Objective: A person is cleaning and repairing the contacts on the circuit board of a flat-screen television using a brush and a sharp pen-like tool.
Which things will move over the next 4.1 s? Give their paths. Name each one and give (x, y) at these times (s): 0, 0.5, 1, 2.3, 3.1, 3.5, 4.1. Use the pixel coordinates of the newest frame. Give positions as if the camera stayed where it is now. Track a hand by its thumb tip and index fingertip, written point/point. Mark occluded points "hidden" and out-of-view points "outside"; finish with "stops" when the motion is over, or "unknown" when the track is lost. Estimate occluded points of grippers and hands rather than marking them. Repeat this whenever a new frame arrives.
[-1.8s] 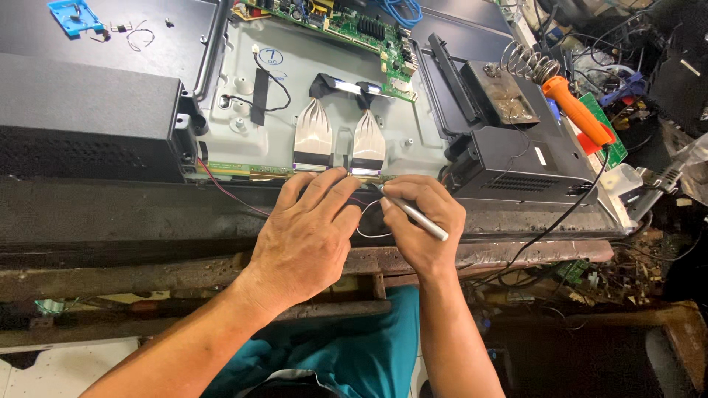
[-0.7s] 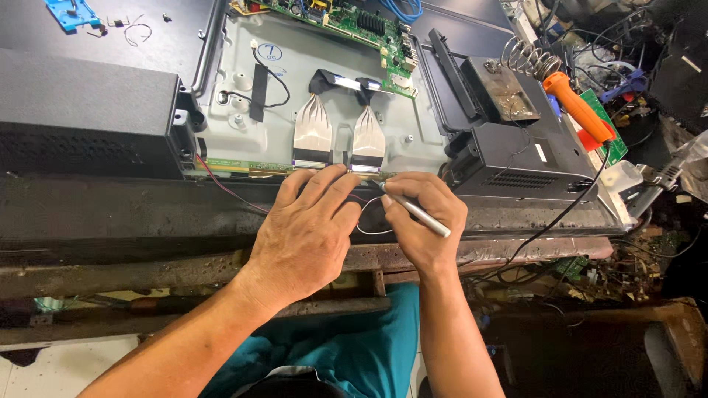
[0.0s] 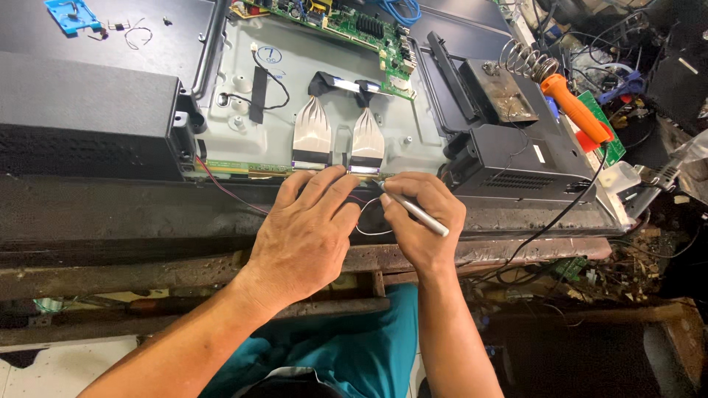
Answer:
silver pen-like craft knife: (415, 209) (416, 214) (415, 210) (415, 210) (437, 210) (453, 215) (454, 205)
small brush with red-tipped wooden handle: hidden hidden hidden hidden hidden (276, 234) (362, 194)
left hand: (345, 224)/(347, 217) (346, 225)/(348, 217) (344, 224)/(346, 218) (345, 225)/(347, 218) (350, 223)/(353, 216) (300, 222)/(315, 210) (376, 194)/(384, 185)
right hand: (384, 193)/(387, 186) (386, 194)/(387, 187) (387, 193)/(387, 186) (387, 195)/(389, 189) (403, 197)/(410, 190) (429, 200)/(433, 195) (440, 191)/(436, 175)

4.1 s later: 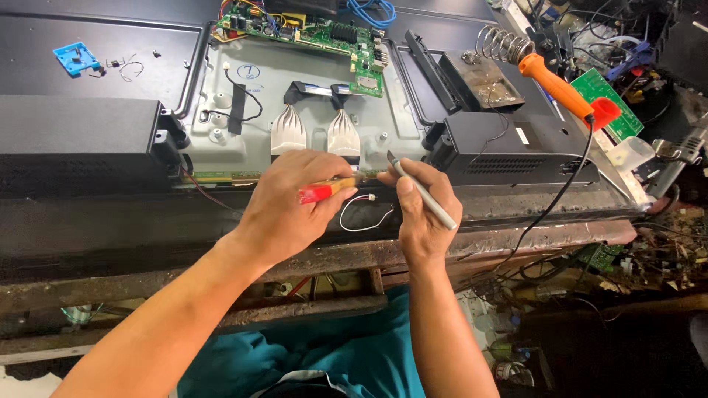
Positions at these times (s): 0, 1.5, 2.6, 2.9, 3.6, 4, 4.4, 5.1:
silver pen-like craft knife: (423, 192) (399, 202) (439, 211) (437, 207) stops
small brush with red-tipped wooden handle: (330, 189) (338, 176) (382, 179) stops
left hand: (344, 188)/(348, 178) (341, 171)/(333, 179) (387, 177)/(389, 176) stops
right hand: (407, 180)/(403, 165) (367, 190)/(372, 181) (417, 195)/(424, 186) (413, 194)/(419, 186) stops

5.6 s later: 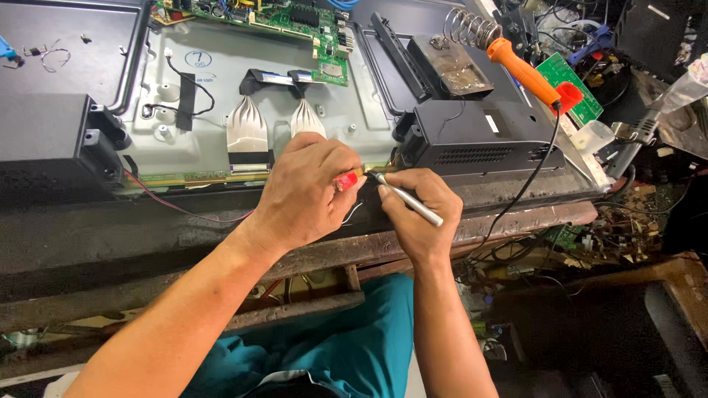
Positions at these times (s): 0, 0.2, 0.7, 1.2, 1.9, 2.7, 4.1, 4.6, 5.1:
silver pen-like craft knife: (407, 198) (407, 198) (406, 196) (406, 198) (406, 197) (427, 205) (410, 193) stops
small brush with red-tipped wooden handle: (351, 178) (350, 177) (350, 176) (349, 176) (347, 175) (375, 181) (344, 179) stops
left hand: (354, 171)/(353, 176) (353, 169)/(354, 173) (355, 170)/(354, 171) (356, 170)/(355, 170) (359, 172)/(356, 169) (374, 162)/(372, 168) (359, 176)/(356, 169) stops
right hand: (382, 184)/(387, 175) (382, 184)/(386, 175) (382, 185)/(386, 176) (381, 186)/(384, 177) (381, 185)/(385, 176) (404, 187)/(414, 184) (385, 178)/(390, 173) stops

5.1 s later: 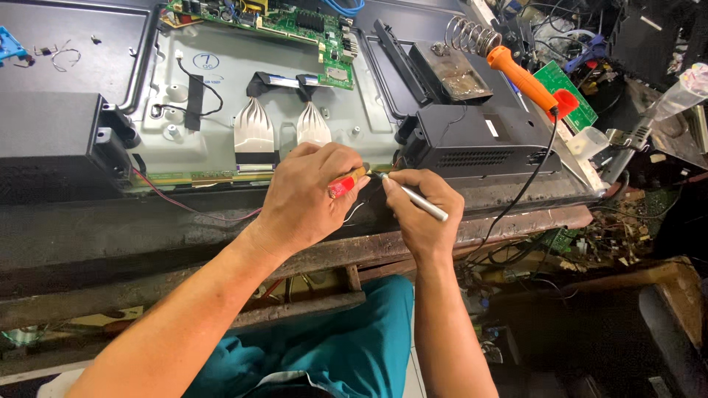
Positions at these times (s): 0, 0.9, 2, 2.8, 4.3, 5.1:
silver pen-like craft knife: (412, 195) (412, 197) (410, 194) (461, 168) (412, 200) (408, 196)
small brush with red-tipped wooden handle: (350, 180) (351, 183) (350, 181) (466, 131) (426, 187) (415, 182)
left hand: (363, 179)/(363, 170) (363, 179)/(363, 170) (362, 178)/(362, 170) (405, 162)/(408, 118) (364, 219)/(353, 196) (363, 218)/(351, 198)
right hand: (387, 182)/(391, 177) (388, 183)/(392, 177) (387, 181)/(390, 176) (416, 154)/(435, 147) (385, 185)/(385, 179) (385, 187)/(383, 182)

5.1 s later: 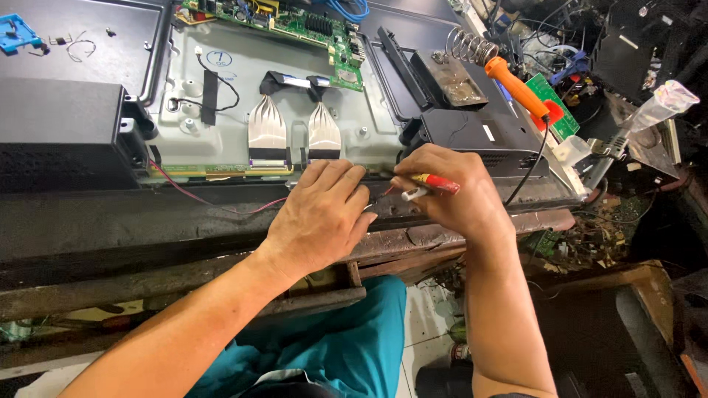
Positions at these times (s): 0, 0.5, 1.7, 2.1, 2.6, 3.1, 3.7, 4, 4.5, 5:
silver pen-like craft knife: (416, 193) (413, 284) (438, 270) (449, 276) (446, 277) (431, 198) (419, 200) (416, 198) stops
small brush with red-tipped wooden handle: (424, 180) (420, 267) (346, 291) (348, 292) (359, 312) (395, 286) (385, 234) stops
left hand: (372, 214)/(361, 195) (377, 274)/(395, 238) (355, 292)/(343, 293) (356, 291)/(344, 293) (363, 288)/(351, 284) (389, 268)/(379, 260) (373, 229)/(371, 201) stops
right hand: (394, 185)/(393, 179) (373, 279)/(394, 262) (420, 261)/(429, 257) (428, 260)/(437, 261) (415, 267)/(421, 270) (403, 187)/(411, 182) (395, 186)/(400, 179) (392, 187)/(396, 177) stops

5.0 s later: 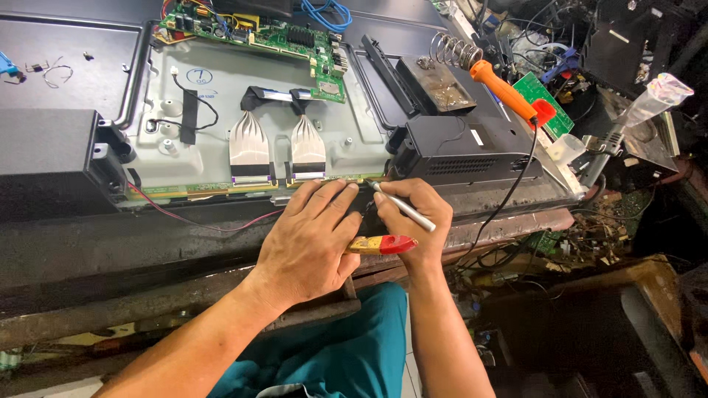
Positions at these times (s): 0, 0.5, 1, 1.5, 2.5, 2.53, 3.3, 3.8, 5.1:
silver pen-like craft knife: (403, 206) (403, 207) (404, 207) (402, 205) (402, 205) (401, 204) (401, 207) (402, 207) (442, 301)
small brush with red-tipped wooden handle: (374, 244) (374, 245) (374, 244) (374, 244) (374, 243) (373, 243) (375, 244) (374, 244) (421, 276)
left hand: (360, 241)/(357, 213) (361, 241)/(357, 213) (360, 241)/(356, 212) (361, 240)/(357, 214) (360, 241)/(357, 212) (360, 241)/(357, 212) (361, 241)/(357, 213) (361, 241)/(356, 212) (372, 254)/(364, 241)
right hand: (377, 194)/(381, 186) (377, 195)/(381, 186) (377, 193)/(382, 185) (376, 194)/(380, 186) (375, 195)/(379, 186) (375, 195)/(379, 186) (375, 195)/(380, 185) (376, 193)/(380, 185) (392, 272)/(403, 258)

